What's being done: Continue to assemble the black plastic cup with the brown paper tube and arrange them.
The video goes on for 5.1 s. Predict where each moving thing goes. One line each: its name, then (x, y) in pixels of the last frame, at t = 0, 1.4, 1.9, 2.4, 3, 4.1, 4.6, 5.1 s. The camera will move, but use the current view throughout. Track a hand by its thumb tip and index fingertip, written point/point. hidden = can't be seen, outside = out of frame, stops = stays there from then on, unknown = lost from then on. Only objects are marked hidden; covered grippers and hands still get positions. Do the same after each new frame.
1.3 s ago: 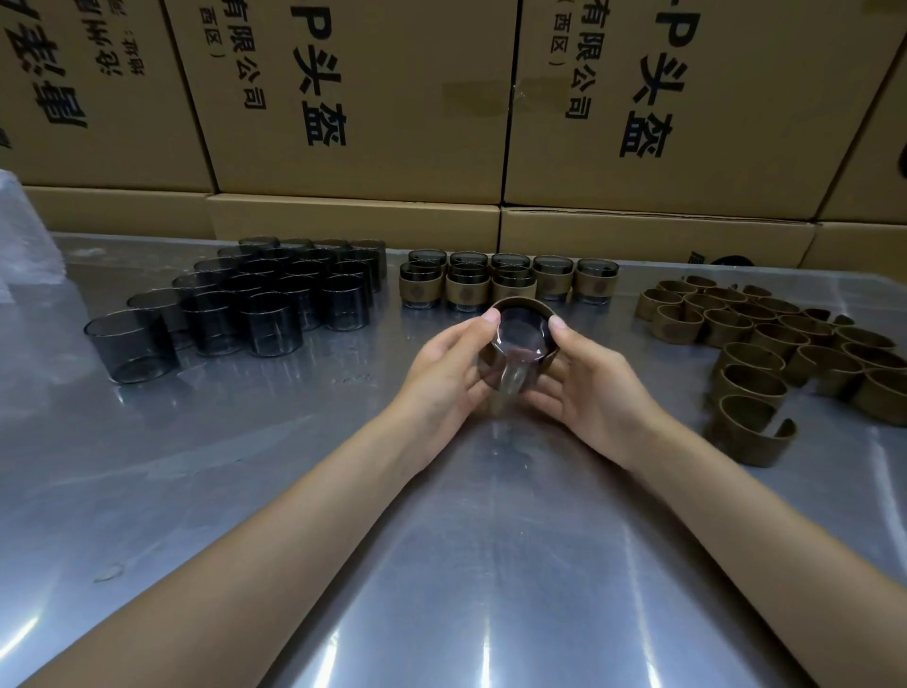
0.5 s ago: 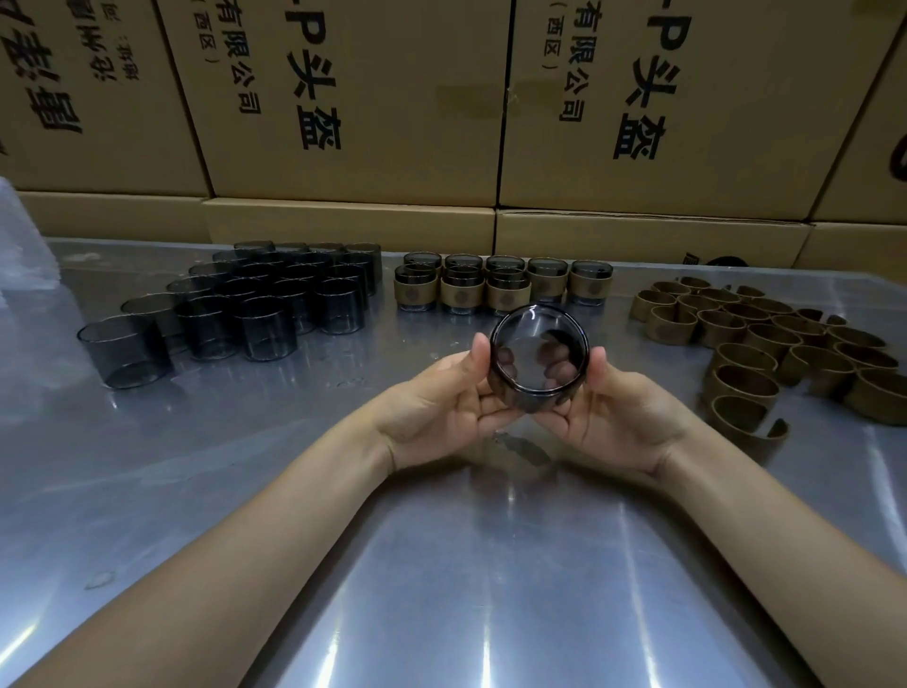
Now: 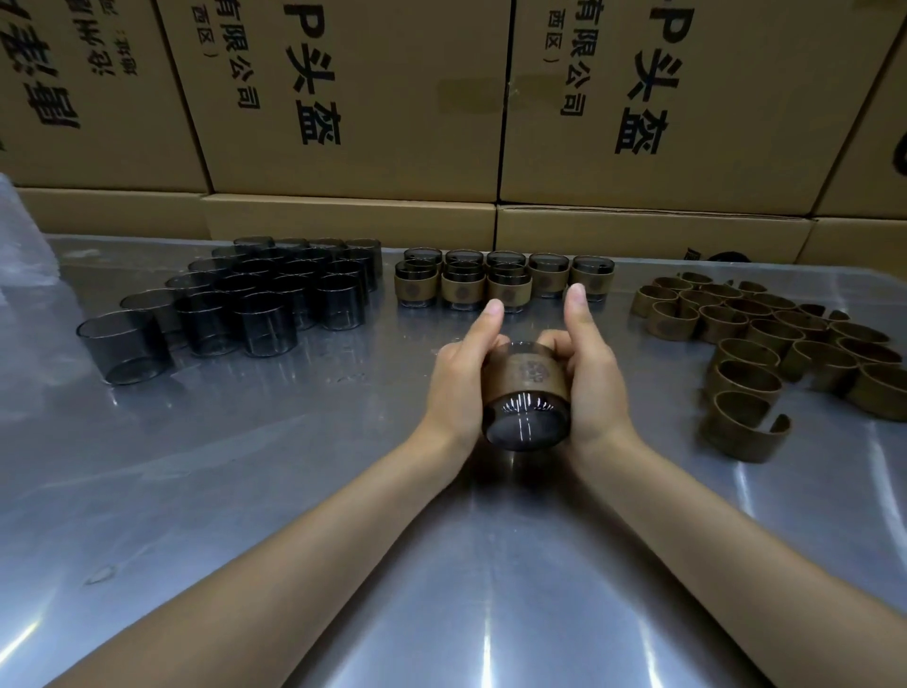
dark translucent cup: (526, 399) (554, 313) (554, 289) stops
brown paper sleeve: (526, 380) (552, 318) (554, 292) stops
dark translucent cup: (268, 323) (268, 323) (268, 323) (268, 323) (268, 323) (510, 367) (508, 350) (479, 374)
left hand: (509, 291)/(515, 357) (439, 298)/(417, 277) (426, 287)/(384, 261) (425, 291)/(390, 262) (374, 344)/(370, 318) (498, 339)/(508, 341) (512, 365)/(500, 321) (513, 339)/(466, 348)
right hand: (573, 282)/(554, 372) (544, 313)/(584, 287) (551, 286)/(585, 273) (551, 286)/(590, 275) (543, 376)/(547, 365) (477, 402)/(496, 348) (481, 388)/(499, 331) (456, 418)/(466, 340)

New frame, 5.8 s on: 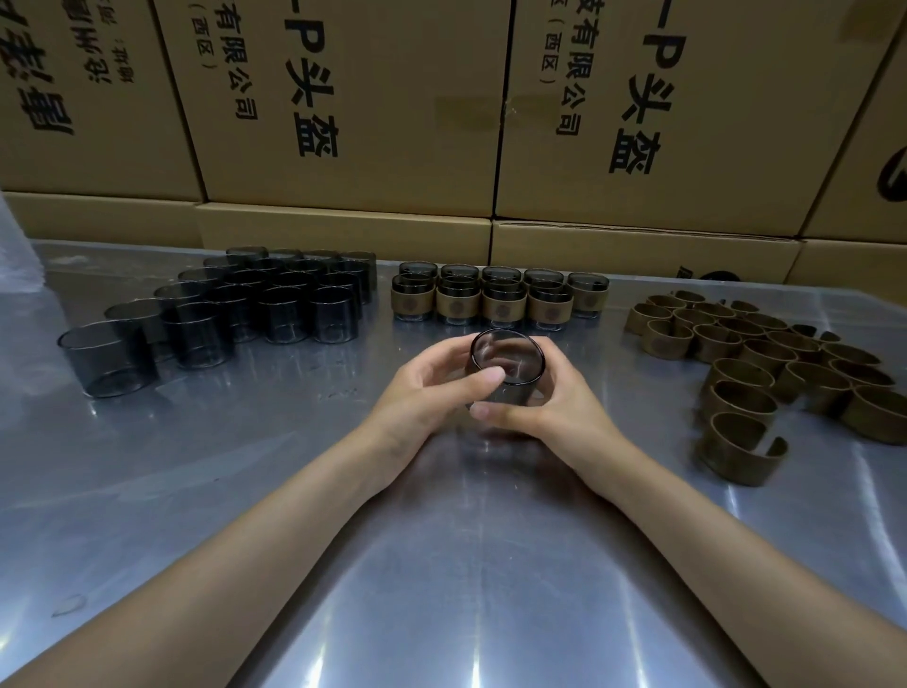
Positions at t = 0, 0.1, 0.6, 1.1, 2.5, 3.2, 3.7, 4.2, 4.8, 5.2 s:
dark translucent cup: (503, 369) (500, 372) (483, 400) (510, 356) (574, 369) (510, 392) (512, 364) (501, 374) stops
left hand: (504, 376)/(499, 344) (511, 390)/(494, 351) (460, 336)/(454, 372) (529, 364)/(502, 304) (562, 398)/(566, 329) (500, 320)/(523, 344) (488, 331)/(495, 344) (485, 393)/(486, 327) (492, 367)/(488, 344) (490, 394)/(478, 326)
right hand: (474, 415)/(493, 356) (470, 420)/(489, 360) (444, 449)/(462, 366) (506, 356)/(505, 339) (549, 348)/(531, 392) (530, 334)/(478, 367) (522, 369)/(511, 316) (530, 325)/(481, 357) (511, 382)/(503, 319) (512, 348)/(487, 361)

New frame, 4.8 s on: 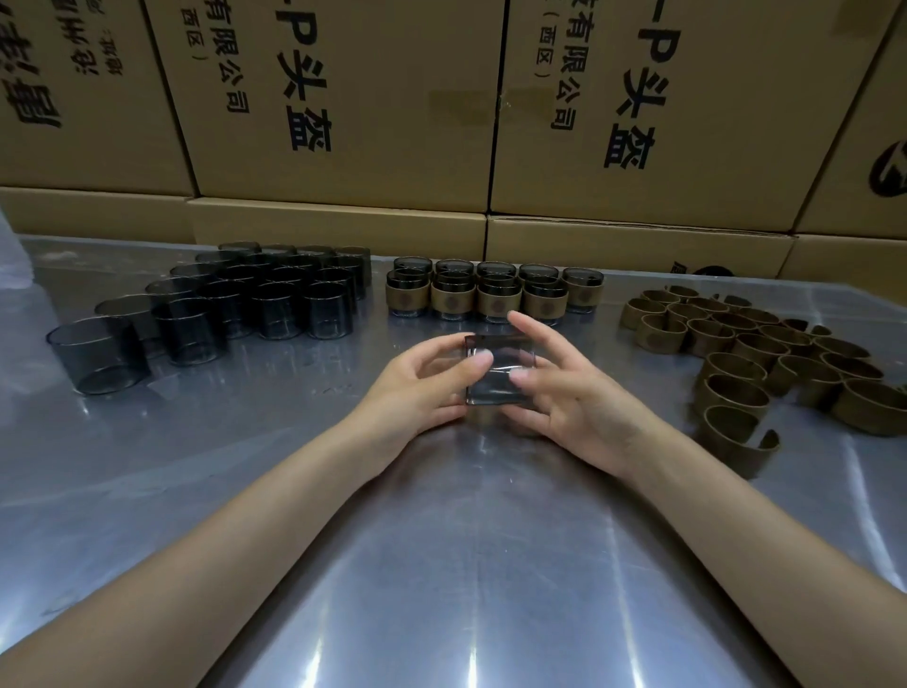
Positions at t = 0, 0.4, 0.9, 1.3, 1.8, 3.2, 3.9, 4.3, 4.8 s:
dark translucent cup: (500, 370) (493, 368) (495, 362) (495, 377) (492, 389) stops
brown paper sleeve: (737, 440) (737, 440) (737, 440) (737, 440) (737, 440) (544, 407) (485, 342) (502, 345) (507, 353)
left hand: (487, 362)/(483, 338) (485, 388)/(473, 320) (498, 356)/(487, 354) (493, 405)/(492, 355) (496, 368)/(470, 328) (478, 332)/(491, 323) (450, 322)/(473, 338) (478, 319)/(481, 350) (506, 373)/(513, 351)
right hand: (506, 376)/(498, 313) (507, 342)/(482, 356) (498, 391)/(494, 333) (479, 407)/(502, 346) (539, 392)/(548, 329) (512, 411)/(501, 320) (503, 367)/(500, 307) (528, 343)/(505, 309) (532, 344)/(493, 331)

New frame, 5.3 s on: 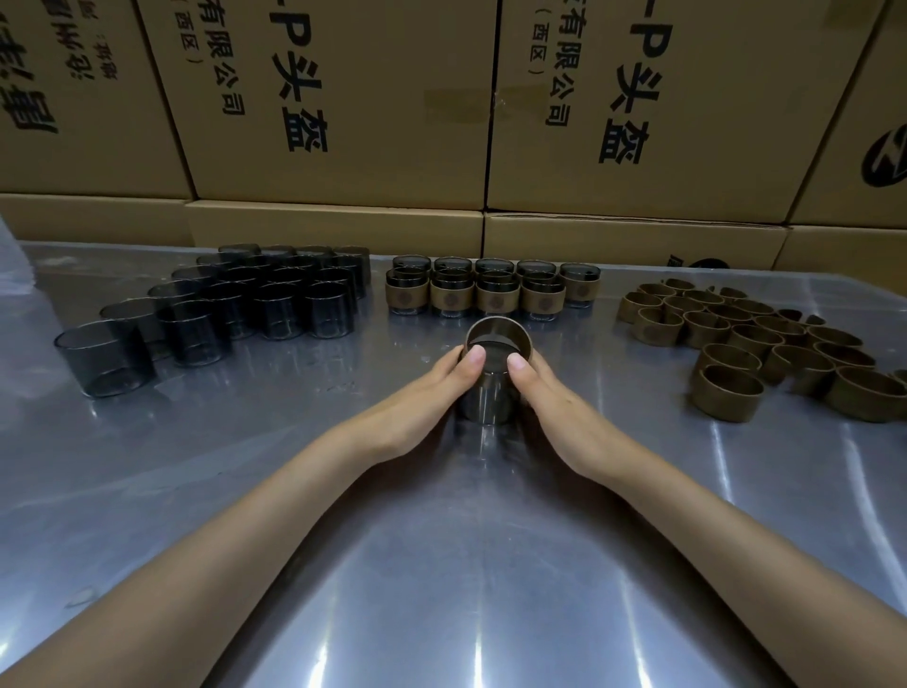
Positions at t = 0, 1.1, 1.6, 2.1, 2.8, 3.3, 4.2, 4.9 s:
dark translucent cup: (490, 384) (491, 367) (504, 364) (512, 364) (508, 422) (493, 411) (595, 308) (588, 297)
brown paper sleeve: (497, 346) (496, 350) (507, 351) (511, 366) (508, 412) (493, 408) (595, 312) (588, 300)
left hand: (488, 345)/(491, 339) (461, 344)/(456, 315) (474, 342)/(496, 359) (477, 354)/(514, 365) (457, 307)/(471, 394) (459, 307)/(468, 392) (411, 298)/(377, 287) (419, 311)/(402, 278)
right hand: (506, 351)/(494, 327) (524, 357)/(522, 318) (525, 358)/(494, 355) (550, 362)/(494, 351) (535, 318)/(522, 389) (496, 343)/(505, 396) (577, 309)/(626, 294) (580, 298)/(619, 292)

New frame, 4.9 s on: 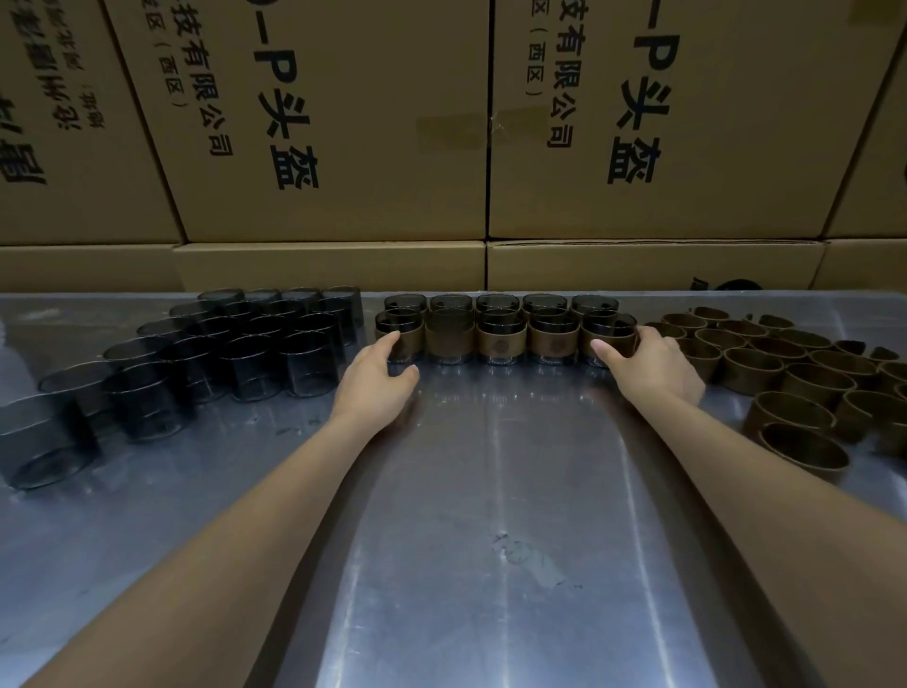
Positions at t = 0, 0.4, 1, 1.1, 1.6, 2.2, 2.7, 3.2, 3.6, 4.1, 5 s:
dark translucent cup: (310, 363) (310, 363) (310, 363) (310, 363) (339, 400) (501, 457) (500, 446) (463, 480) (496, 450) (467, 476) (516, 455)
left hand: (411, 360)/(392, 323) (412, 379)/(394, 342) (330, 434)/(320, 398) (323, 415)/(303, 364) (343, 392)/(338, 396) (519, 465)/(459, 370) (530, 501)/(493, 411) (466, 412)/(444, 454) (468, 432)/(500, 414) (513, 452)/(462, 433) (562, 488)/(532, 396)
right hand: (597, 337)/(642, 328) (609, 361)/(649, 345) (603, 449)/(601, 435) (601, 449)/(601, 435) (596, 446)/(599, 430) (468, 507)/(515, 440) (475, 504)/(495, 416) (418, 554)/(451, 445) (454, 509)/(488, 428) (422, 548)/(462, 451) (565, 381)/(485, 465)

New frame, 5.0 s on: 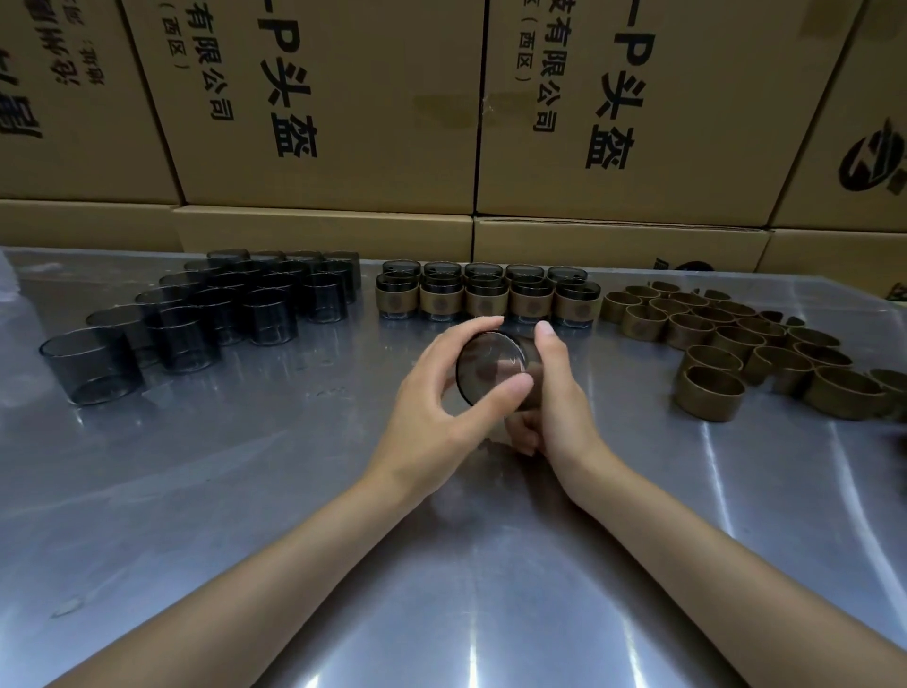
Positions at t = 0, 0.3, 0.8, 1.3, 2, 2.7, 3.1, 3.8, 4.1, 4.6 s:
dark translucent cup: (499, 372) (488, 383) (551, 358) (517, 372) (488, 359) (481, 370) (476, 374) (487, 368) (477, 381) (488, 392)
left hand: (532, 381)/(513, 324) (521, 344)/(506, 346) (527, 346)/(540, 313) (571, 408)/(511, 343) (442, 318)/(469, 342) (472, 404)/(468, 329) (479, 354)/(483, 360) (470, 401)/(463, 347) (475, 412)/(458, 333) (477, 413)/(460, 338)
right hand: (538, 318)/(475, 381) (526, 330)/(470, 388) (552, 328)/(490, 370) (538, 331)/(497, 388) (503, 342)/(491, 333) (493, 354)/(466, 350) (493, 384)/(479, 326) (494, 387)/(483, 340) (471, 414)/(484, 348) (485, 404)/(495, 340)

